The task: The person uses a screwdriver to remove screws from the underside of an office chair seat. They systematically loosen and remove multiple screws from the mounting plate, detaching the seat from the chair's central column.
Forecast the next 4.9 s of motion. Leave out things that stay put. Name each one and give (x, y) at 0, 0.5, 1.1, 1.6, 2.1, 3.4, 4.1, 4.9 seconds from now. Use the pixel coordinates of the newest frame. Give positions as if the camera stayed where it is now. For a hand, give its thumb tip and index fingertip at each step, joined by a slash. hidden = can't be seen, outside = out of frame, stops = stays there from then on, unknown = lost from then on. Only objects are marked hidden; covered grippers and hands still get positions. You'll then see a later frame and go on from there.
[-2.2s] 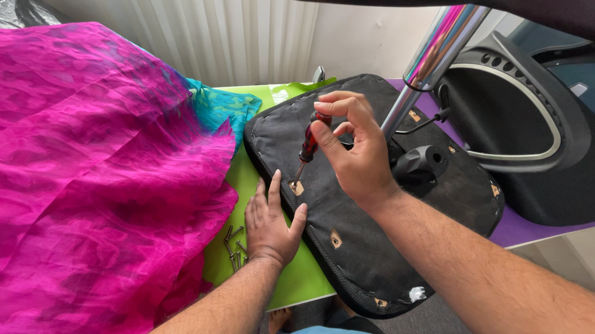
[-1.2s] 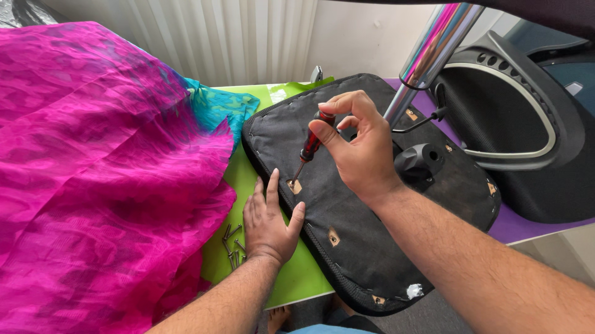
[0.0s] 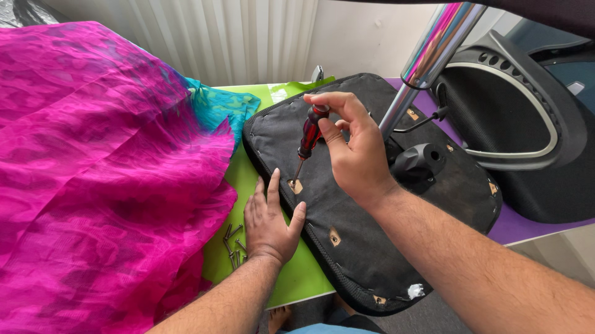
right hand: (320, 121)/(312, 102) (307, 121)/(313, 108) (306, 124)/(314, 111) (318, 117)/(315, 96) (306, 120)/(316, 105) (305, 128)/(318, 109) (310, 134)/(327, 108) (308, 125)/(325, 104)

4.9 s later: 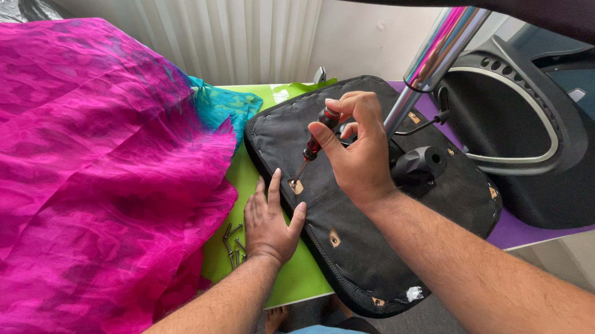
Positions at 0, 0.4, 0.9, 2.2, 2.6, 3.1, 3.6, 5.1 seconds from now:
right hand: (311, 126)/(328, 106) (319, 121)/(326, 101) (312, 122)/(330, 104) (308, 128)/(318, 110) (318, 122)/(319, 100) (315, 122)/(326, 106) (320, 117)/(316, 101) (313, 122)/(311, 107)

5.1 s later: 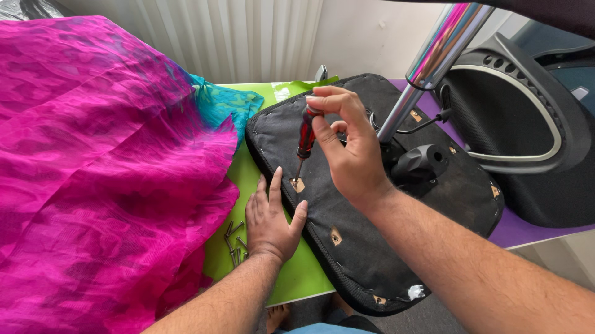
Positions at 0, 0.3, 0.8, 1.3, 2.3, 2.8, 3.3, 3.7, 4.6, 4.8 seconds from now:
red and black screwdriver: (306, 138) (312, 140) (315, 136) (319, 139) (312, 143) (313, 137) (311, 137) (309, 142) (314, 134) (313, 141)
right hand: (313, 120)/(312, 105) (309, 121)/(322, 106) (327, 116)/(322, 97) (325, 118)/(336, 98) (308, 129)/(321, 110) (323, 119)/(323, 99) (315, 117)/(317, 98) (303, 125)/(310, 106) (329, 110)/(319, 92) (310, 122)/(321, 103)

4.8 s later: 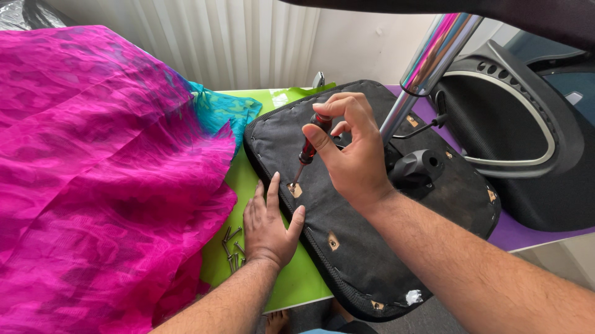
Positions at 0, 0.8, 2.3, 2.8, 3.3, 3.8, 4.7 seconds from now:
right hand: (306, 128)/(317, 110) (302, 127)/(306, 110) (318, 145)/(326, 136) (309, 160)/(312, 142) (324, 154)/(308, 153) (312, 148)/(308, 140) (299, 157)/(305, 141)

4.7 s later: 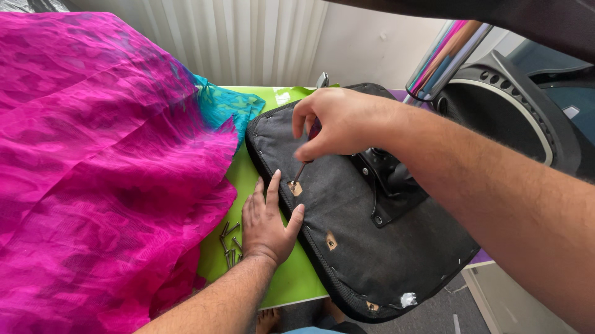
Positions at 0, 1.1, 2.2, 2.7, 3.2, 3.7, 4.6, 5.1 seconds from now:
right hand: (303, 154)/(310, 138) (317, 151)/(314, 143) (301, 133)/(321, 126) (309, 147)/(324, 126) (310, 152)/(302, 139) (311, 136)/(319, 129) (313, 146)/(301, 132) (304, 141)/(307, 132)

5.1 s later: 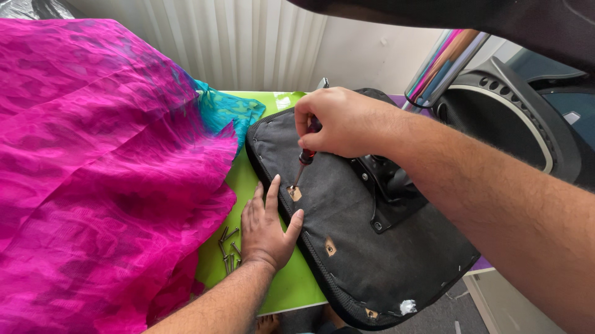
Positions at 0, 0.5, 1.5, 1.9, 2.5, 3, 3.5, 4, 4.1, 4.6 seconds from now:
red and black screwdriver: (309, 152) (314, 150) (311, 147) (309, 155) (308, 159) (316, 154) (353, 160) (371, 190) (377, 188) (424, 218)
small metal screw: (293, 188) (292, 188) (292, 188) (292, 189) (291, 188) (290, 188) (296, 184) (284, 218) hidden hidden
left hand: (301, 213)/(274, 177) (301, 213)/(273, 177) (301, 213)/(273, 177) (300, 213)/(272, 177) (300, 213)/(272, 177) (301, 213)/(272, 176) (284, 201)/(273, 173) (280, 213)/(286, 213) (279, 222)/(279, 219) (268, 241)/(269, 227)
right hand: (304, 146)/(308, 136) (303, 137)/(313, 127) (311, 152)/(303, 137) (301, 148)/(318, 137) (297, 149)/(312, 141) (314, 159)/(318, 144) (355, 157)/(360, 150) (387, 180)/(387, 176) (393, 181)/(394, 175) (450, 220)/(451, 212)

